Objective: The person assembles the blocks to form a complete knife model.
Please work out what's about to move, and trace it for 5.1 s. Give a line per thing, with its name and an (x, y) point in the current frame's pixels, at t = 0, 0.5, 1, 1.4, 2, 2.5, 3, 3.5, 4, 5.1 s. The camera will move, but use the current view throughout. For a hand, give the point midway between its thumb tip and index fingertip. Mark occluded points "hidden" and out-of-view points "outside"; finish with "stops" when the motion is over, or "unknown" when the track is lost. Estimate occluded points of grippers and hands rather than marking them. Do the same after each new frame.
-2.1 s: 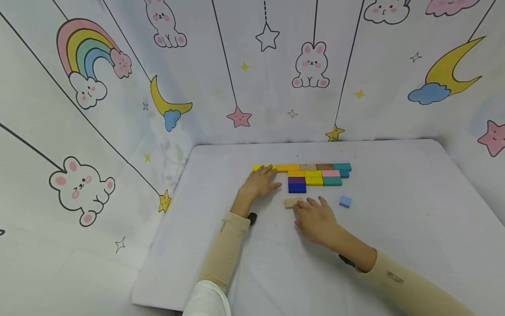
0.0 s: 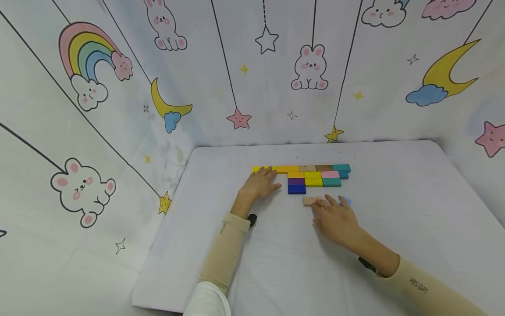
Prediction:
plain tan wooden block: (312, 201) (315, 198) (315, 196) (315, 193) stops
small light blue block: (346, 202) hidden hidden hidden hidden hidden hidden hidden (344, 202) (338, 196)
right hand: (316, 215) (320, 212) (320, 209) (320, 207) (319, 204) (318, 201) (318, 200) (332, 208) (343, 213) (339, 211)

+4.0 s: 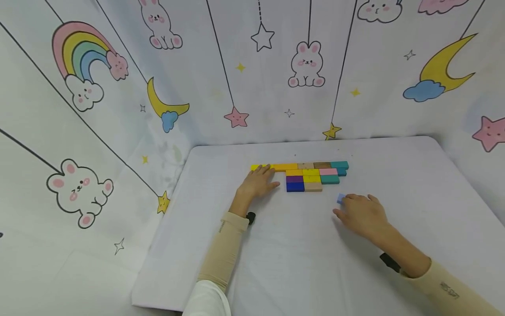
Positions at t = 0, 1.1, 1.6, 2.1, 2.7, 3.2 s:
small light blue block: (342, 198) (336, 193) (333, 189) (330, 187) stops
right hand: (342, 210) (337, 207) (335, 204) (331, 201) unknown

